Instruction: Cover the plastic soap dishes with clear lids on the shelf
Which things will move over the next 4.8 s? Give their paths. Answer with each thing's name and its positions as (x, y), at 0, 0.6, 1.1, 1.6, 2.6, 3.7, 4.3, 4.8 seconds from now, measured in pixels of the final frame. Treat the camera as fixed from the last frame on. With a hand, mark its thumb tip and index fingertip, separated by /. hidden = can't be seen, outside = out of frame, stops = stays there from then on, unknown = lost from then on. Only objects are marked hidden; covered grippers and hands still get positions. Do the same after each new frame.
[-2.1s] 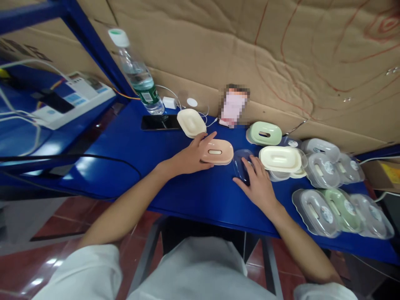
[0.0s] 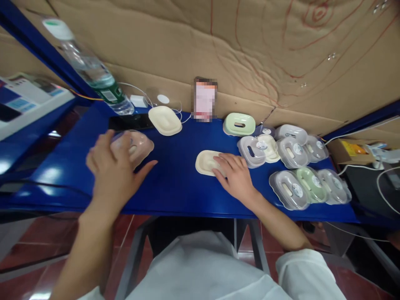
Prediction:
pink soap dish: (132, 148) (125, 152) stops
clear lid with sticker: (132, 146) (124, 148) stops
cream soap dish base: (211, 163) (188, 165) (177, 171) hidden hidden hidden hidden hidden
green slotted soap dish: (239, 123) (239, 123) (198, 152) (187, 163) (189, 165) (193, 167) (198, 169) (205, 158)
peach slotted soap dish insert: hidden hidden (222, 132) (222, 132) (219, 134) (201, 134) stops
clear lid with sticker: (256, 148) (256, 148) (256, 148) (256, 148) (256, 148) (256, 148) (244, 156) (240, 154)
lavender slotted soap dish: (251, 152) (251, 152) (251, 152) (251, 152) (251, 152) (251, 152) (238, 162) (238, 170)
left hand: (156, 160)/(131, 131) (180, 179)/(182, 172) (182, 180)/(169, 153) (181, 179)/(179, 162) (180, 179)/(182, 166) (180, 180)/(181, 168) (185, 183)/(187, 171) (195, 170)/(196, 163)
right hand: (214, 170)/(213, 160) (238, 145)/(242, 130) (201, 164)/(191, 160) (188, 179)/(179, 174) (221, 150)/(217, 136) (228, 155)/(232, 133) (241, 170)/(241, 149) (235, 165)/(234, 148)

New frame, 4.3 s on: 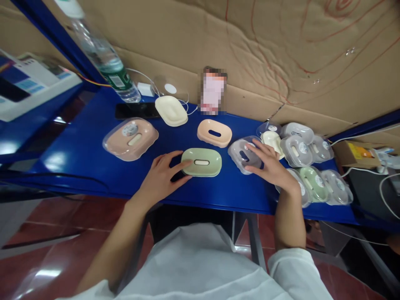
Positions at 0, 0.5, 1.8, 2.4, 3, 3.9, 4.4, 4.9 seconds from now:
green slotted soap dish: (201, 162) (209, 151) (209, 152) (210, 148) (214, 145) (221, 144) (228, 142) (228, 142)
clear lid with sticker: (249, 151) (245, 149) (211, 150) (210, 145) (215, 142) (222, 141) (228, 139) (228, 139)
lavender slotted soap dish: (244, 156) (242, 164) (252, 145) (252, 145) (252, 145) (252, 145) (255, 141) (250, 129)
cream soap dish base: (171, 111) (171, 111) (171, 111) (171, 111) (169, 108) (187, 142) (195, 151) (196, 161)
left hand: (188, 174)/(191, 162) (199, 162)/(200, 155) (202, 161)/(209, 146) (202, 159)/(208, 142) (182, 136)/(186, 119) (191, 152)/(197, 137) (187, 160)/(197, 148) (186, 174)/(196, 158)
right hand: (245, 165)/(245, 144) (238, 160)/(238, 143) (212, 168)/(207, 152) (215, 163)/(209, 146) (221, 158)/(216, 141) (226, 154)/(224, 140) (239, 153)/(245, 135) (249, 149)/(244, 135)

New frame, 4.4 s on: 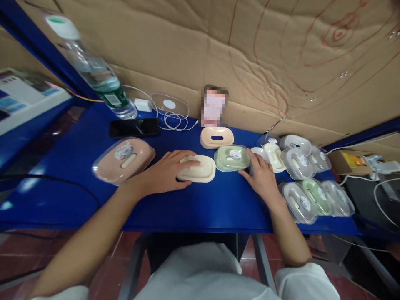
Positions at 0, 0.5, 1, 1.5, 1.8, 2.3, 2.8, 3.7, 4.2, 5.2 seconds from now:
lavender slotted soap dish: (258, 157) (255, 148) (208, 184) (202, 188) (201, 188) (203, 188) (210, 189) (201, 191) (200, 192) (171, 177)
cream soap dish base: (197, 168) (198, 180) (193, 196) hidden hidden hidden hidden hidden hidden hidden
clear lid with sticker: (170, 106) (170, 106) (170, 106) (170, 106) (170, 106) (187, 142) (204, 180) (199, 186) (198, 187) (170, 173)
left hand: (189, 180)/(200, 166) (189, 196)/(199, 177) (193, 200)/(199, 168) (183, 202)/(206, 168) (192, 183)/(202, 169) (173, 107)/(175, 102) (204, 190)/(210, 183) (195, 204)/(204, 187) (192, 208)/(201, 192) (172, 190)/(178, 175)
right hand: (242, 168)/(247, 150) (254, 167)/(250, 154) (210, 204)/(196, 203) (203, 205)/(196, 191) (204, 206)/(196, 191) (205, 207)/(198, 190) (213, 200)/(208, 177) (210, 202)/(201, 189) (210, 202)/(201, 191) (229, 175)/(230, 159)

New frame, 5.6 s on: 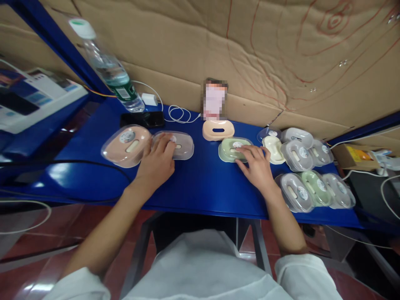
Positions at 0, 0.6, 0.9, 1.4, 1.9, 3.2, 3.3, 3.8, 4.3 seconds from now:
green slotted soap dish: (235, 150) (244, 143) stops
clear lid with sticker: (236, 147) (246, 140) stops
lavender slotted soap dish: (174, 146) (183, 133) (181, 133) (182, 134) (184, 135) (183, 131) stops
clear lid with sticker: (173, 142) (183, 130) (181, 129) (182, 131) (184, 133) (182, 126) stops
gray lidded soap dish: (296, 193) (296, 193) (296, 193) (296, 193) (290, 192) (194, 161) stops
cream soap dish base: (274, 149) (274, 149) (274, 149) (274, 149) (274, 149) (235, 179) (233, 181) (223, 186) (216, 189)
gray lidded soap dish: (298, 156) (298, 156) (298, 156) (298, 156) (298, 156) (298, 156) (286, 159) (276, 160) (276, 160)
lavender slotted soap dish: (297, 137) (297, 137) (297, 137) (297, 137) (297, 137) (297, 137) (297, 137) (297, 138) (315, 145)
left hand: (170, 158)/(178, 146) (195, 138)/(190, 129) (193, 138)/(186, 130) (194, 138)/(189, 128) (195, 137)/(190, 128) (223, 203)/(241, 193) (223, 200)/(237, 194) (217, 201)/(227, 199) (207, 205)/(215, 201)
right hand: (238, 159)/(236, 150) (244, 154)/(242, 141) (249, 153)/(246, 137) (255, 165)/(257, 152) (280, 189)/(286, 176) (269, 183)/(267, 168) (271, 167)/(276, 152) (296, 144)/(294, 135) (305, 160)/(305, 146)

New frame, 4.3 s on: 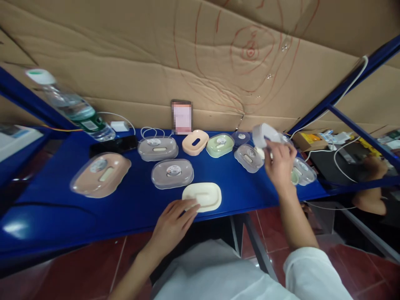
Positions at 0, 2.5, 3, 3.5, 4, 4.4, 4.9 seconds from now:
lavender slotted soap dish: (267, 137) (203, 189) (204, 190) (202, 195) (201, 195) (200, 192) (202, 188)
clear lid with sticker: (241, 137) (241, 137) (241, 136) (239, 162) (204, 191) (201, 190) (203, 186)
left hand: (192, 212)/(200, 207) (194, 209)/(201, 203) (195, 209)/(201, 203) (196, 212)/(196, 206) (196, 211)/(192, 192) (193, 208)/(193, 194) (194, 206)/(193, 190)
right hand: (265, 151)/(262, 139) (246, 143)/(236, 132) (241, 143)/(238, 131) (244, 177)/(244, 158) (215, 203)/(211, 184) (211, 205)/(205, 188) (212, 202)/(209, 183)

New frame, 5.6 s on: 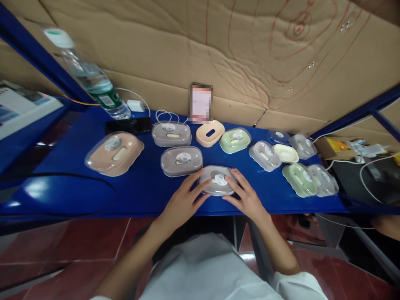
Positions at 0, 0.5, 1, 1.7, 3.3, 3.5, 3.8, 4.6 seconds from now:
lavender slotted soap dish: (218, 182) (243, 158) stops
clear lid with sticker: (219, 179) (245, 155) stops
cream soap dish base: (286, 153) (286, 153) (286, 153) (284, 152) (207, 186) (205, 185) (206, 185) (206, 189)
clear lid with sticker: (279, 137) (279, 137) (279, 137) (279, 137) hidden hidden (287, 128) (206, 183)
left hand: (207, 193)/(211, 181) (192, 196)/(197, 187) (198, 199)/(204, 194) (198, 196)/(203, 191) (190, 199)/(192, 199) (190, 199)/(193, 198) (195, 200)/(196, 187) (193, 200)/(195, 182)
right hand: (225, 196)/(226, 178) (264, 176)/(273, 158) (248, 175)/(247, 169) (284, 159)/(282, 155) unknown

